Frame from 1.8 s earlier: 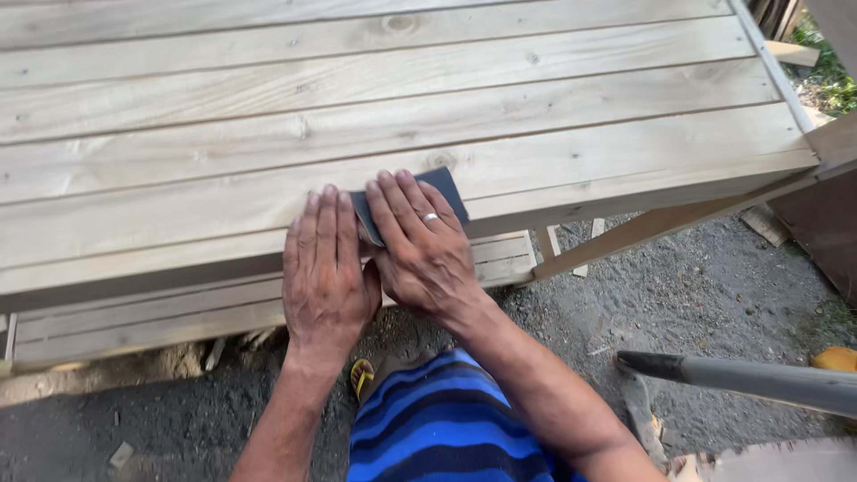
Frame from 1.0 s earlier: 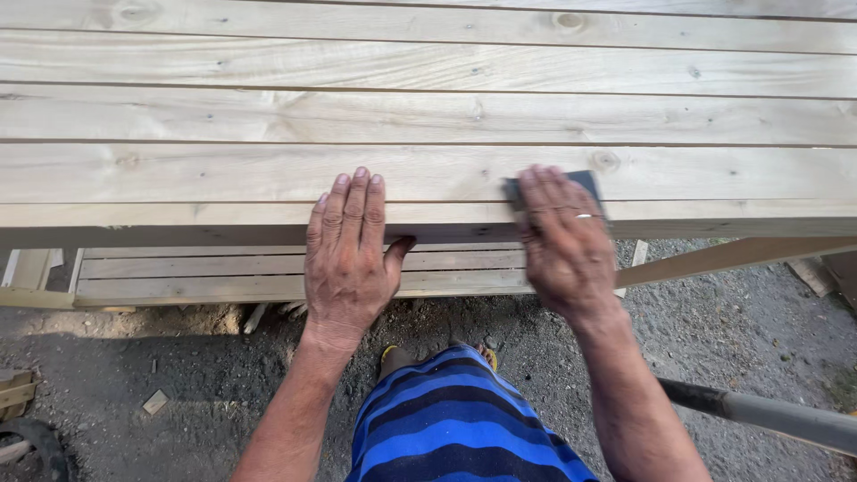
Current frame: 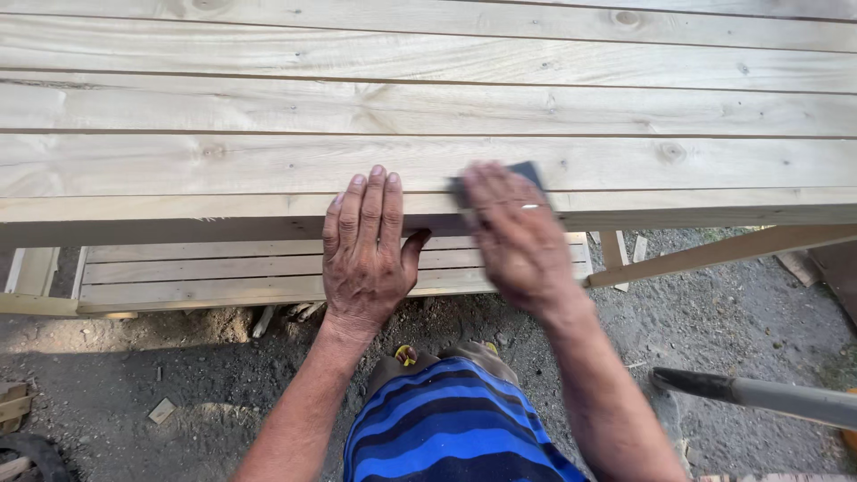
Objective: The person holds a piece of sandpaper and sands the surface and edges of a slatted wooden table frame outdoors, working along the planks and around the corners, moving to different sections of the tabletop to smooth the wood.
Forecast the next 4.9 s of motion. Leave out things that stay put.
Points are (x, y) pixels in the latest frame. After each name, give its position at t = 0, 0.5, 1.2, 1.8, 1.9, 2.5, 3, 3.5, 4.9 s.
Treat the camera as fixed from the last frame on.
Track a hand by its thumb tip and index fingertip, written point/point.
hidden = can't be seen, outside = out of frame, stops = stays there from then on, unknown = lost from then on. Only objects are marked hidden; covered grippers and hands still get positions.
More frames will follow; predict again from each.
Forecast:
dark gray sandpaper: (498, 190) (476, 159) (547, 144) (392, 142) (441, 145) (255, 156) (450, 152) (277, 140) (304, 94)
left hand: (423, 231)/(391, 178) (427, 232)/(392, 179) (436, 227)/(392, 174) (447, 223)/(400, 178) (447, 225)/(397, 182) (446, 222)/(377, 187) (389, 197)/(355, 177) (190, 145)/(157, 127) (319, 137)/(259, 117)
right hand: (479, 219)/(471, 179) (455, 191)/(453, 145) (544, 181)/(522, 140) (416, 171)/(377, 136) (469, 174)/(419, 138) (291, 173)/(239, 144) (482, 166)/(430, 135) (308, 166)/(255, 138) (329, 112)/(293, 79)

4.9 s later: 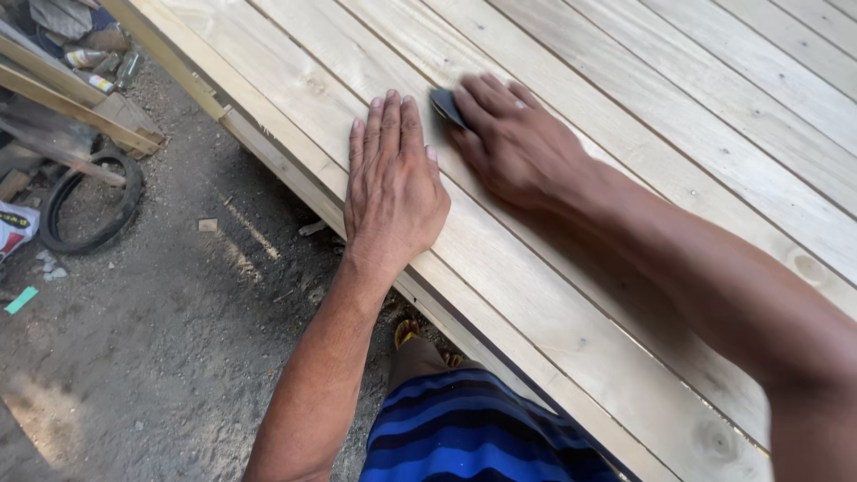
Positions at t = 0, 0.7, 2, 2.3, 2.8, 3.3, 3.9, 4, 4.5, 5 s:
dark gray sandpaper: (453, 107) (690, 322) (734, 301) (714, 299) (693, 249) (679, 260) (657, 242) (627, 219) (573, 171) (648, 233)
left hand: (433, 149)/(403, 98) (544, 219)/(506, 159) (526, 209)/(494, 158) (524, 207)/(493, 157) (526, 206)/(493, 156) (531, 206)/(498, 157) (530, 205)/(497, 158) (532, 206)/(499, 158) (531, 208)/(500, 158) (525, 198)/(484, 152)
right hand: (457, 136)/(456, 89) (684, 356)/(675, 273) (712, 271)/(731, 264) (672, 299)/(700, 274) (670, 245)/(694, 211) (654, 258)/(657, 238) (628, 240)/(632, 226) (605, 215)/(607, 206) (556, 172)/(558, 161) (620, 227)/(619, 210)

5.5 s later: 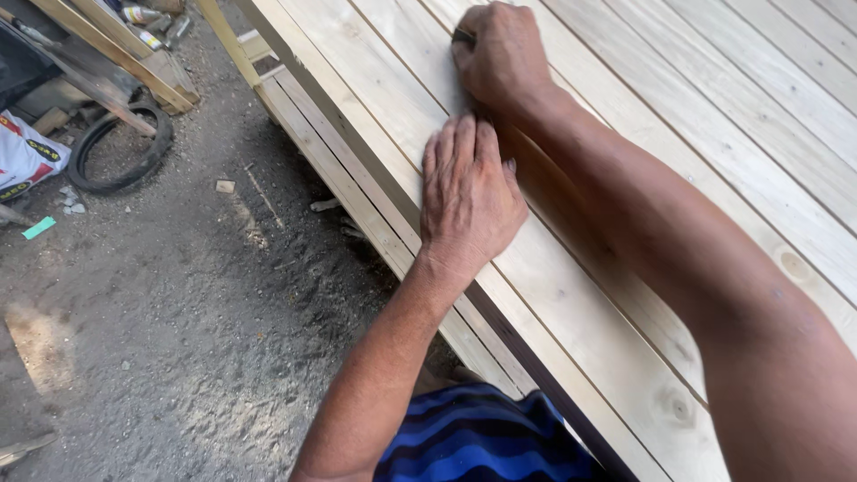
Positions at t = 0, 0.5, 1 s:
dark gray sandpaper: (465, 39) (621, 293) (600, 257)
left hand: (508, 163)/(479, 118) (493, 154)/(481, 108) (494, 152)/(483, 105)
right hand: (440, 26)/(440, 18) (592, 288)/(599, 273) (568, 251)/(572, 237)

